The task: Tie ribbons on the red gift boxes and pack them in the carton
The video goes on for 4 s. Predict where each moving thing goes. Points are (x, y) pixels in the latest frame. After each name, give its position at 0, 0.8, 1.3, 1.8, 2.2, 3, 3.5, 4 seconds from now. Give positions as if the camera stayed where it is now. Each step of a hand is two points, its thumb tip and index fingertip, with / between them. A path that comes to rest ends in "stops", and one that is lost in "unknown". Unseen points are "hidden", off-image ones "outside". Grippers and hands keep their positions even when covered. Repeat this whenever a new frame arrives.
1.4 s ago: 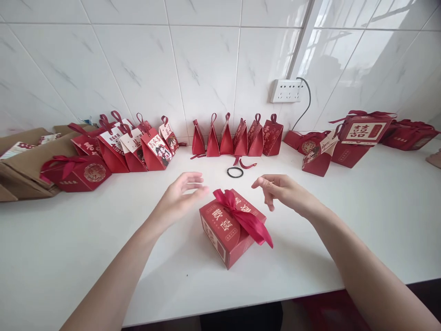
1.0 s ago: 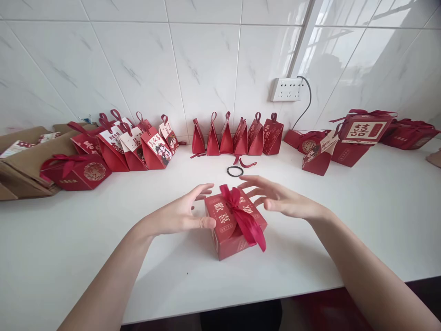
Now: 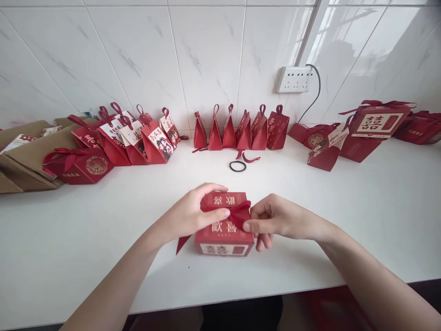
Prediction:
red gift box with cream label and ribbon bow: (225, 224) (225, 216) (225, 216) (226, 215) (228, 212) (228, 216) (224, 215) (221, 216)
left hand: (231, 208)/(227, 192) (230, 198)/(220, 187) (200, 178)/(199, 193) (224, 228)/(209, 249) (207, 202)/(211, 210) (214, 193)/(209, 201) (208, 193)/(203, 200) (204, 191)/(210, 185)
right hand: (240, 231)/(256, 239) (236, 248)/(258, 257) (240, 194)/(239, 196) (232, 208)/(221, 202) (236, 203)/(226, 195) (247, 183)/(253, 195) (246, 201)/(247, 206) (246, 214)/(247, 200)

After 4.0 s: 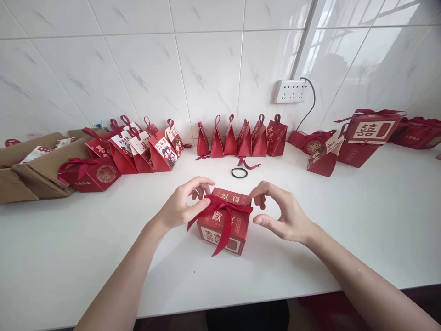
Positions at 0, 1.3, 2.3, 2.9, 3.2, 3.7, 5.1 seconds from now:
red gift box with cream label and ribbon bow: (225, 221) (226, 220) (239, 212) (235, 215) (236, 216) (240, 217) (242, 216)
left hand: (209, 197)/(214, 192) (212, 193)/(203, 202) (216, 194)/(209, 204) (221, 194)/(214, 204) (221, 194)/(213, 204) (220, 194)/(213, 204) (246, 203)/(229, 197)
right hand: (248, 218)/(249, 206) (243, 205)/(247, 202) (254, 190)/(262, 187) (230, 225)/(219, 215) (237, 212)/(228, 216) (248, 208)/(244, 217) (269, 231)/(285, 241)

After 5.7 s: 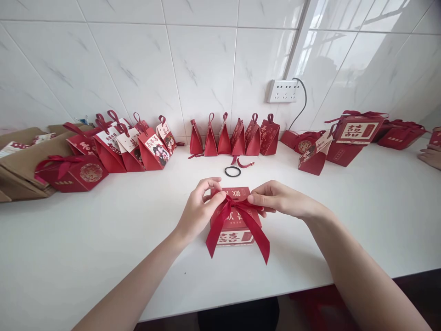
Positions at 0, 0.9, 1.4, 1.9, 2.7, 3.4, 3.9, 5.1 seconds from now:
red gift box with cream label and ribbon bow: (234, 217) (232, 220) (235, 219) (238, 217) (239, 213) (247, 220) (251, 219) (253, 221)
left hand: (224, 191)/(221, 194) (214, 192)/(207, 202) (219, 205)/(216, 205) (220, 205)/(216, 206) (239, 215)/(227, 186) (245, 217)/(240, 191) (250, 200)/(237, 188) (267, 258)/(266, 226)
right hand: (244, 199)/(262, 215) (244, 194)/(257, 206) (247, 193)/(263, 201) (249, 190)/(250, 202) (262, 219)/(282, 232) (294, 212)/(287, 203) (256, 197)/(270, 204) (262, 251)/(269, 185)

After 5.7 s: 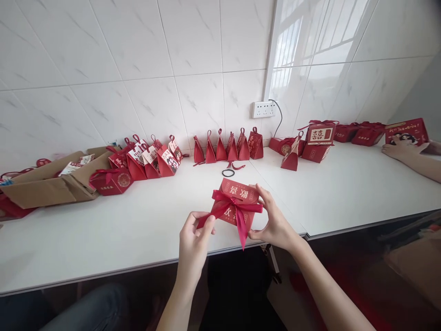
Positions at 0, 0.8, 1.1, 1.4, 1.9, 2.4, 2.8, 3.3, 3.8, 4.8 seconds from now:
red gift box with cream label and ribbon bow: (235, 206) (230, 228) (230, 231) (229, 232) (232, 235) (231, 243) (230, 244) (228, 246) (230, 245) (225, 248)
left hand: (212, 216)/(209, 221) (196, 233)/(198, 241) (217, 248)/(210, 265) (226, 258)/(222, 277) (219, 250)/(214, 260) (215, 242)/(210, 257) (212, 245)/(212, 253) (205, 246)/(209, 253) (211, 253)/(209, 257) (237, 271)/(235, 278)
right hand: (248, 227)/(256, 184) (246, 252)/(238, 201) (246, 256)/(239, 204) (248, 258)/(241, 206) (229, 239)/(242, 205) (225, 256)/(245, 219) (246, 237)/(247, 243) (244, 229)/(256, 247) (235, 257)/(246, 218) (232, 269)/(243, 219)

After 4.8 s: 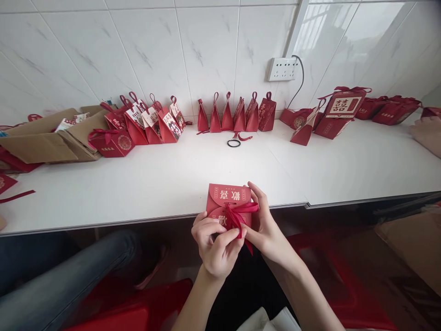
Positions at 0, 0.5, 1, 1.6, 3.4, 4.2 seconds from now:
red gift box with cream label and ribbon bow: (229, 207) (227, 203) (234, 195) (293, 159) hidden outside
left hand: (240, 226)/(237, 231) (203, 199)/(200, 206) (213, 204)/(206, 204) (249, 220)/(246, 225) outside outside
right hand: (235, 224)/(248, 183) (232, 232)/(248, 177) (240, 219)/(253, 168) (308, 163)/(268, 165) unknown

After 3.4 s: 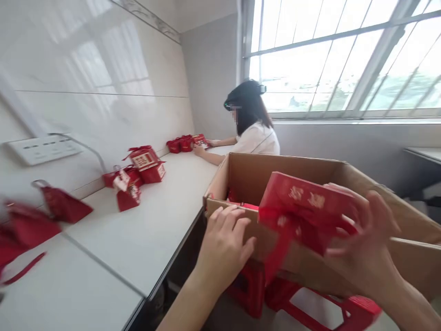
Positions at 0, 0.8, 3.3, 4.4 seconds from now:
red gift box with cream label and ribbon bow: (303, 215) (307, 203) hidden hidden
left hand: (246, 232)/(246, 222) (263, 232)/(261, 225) unknown
right hand: (297, 237)/(355, 190) (315, 211)/(300, 190) unknown

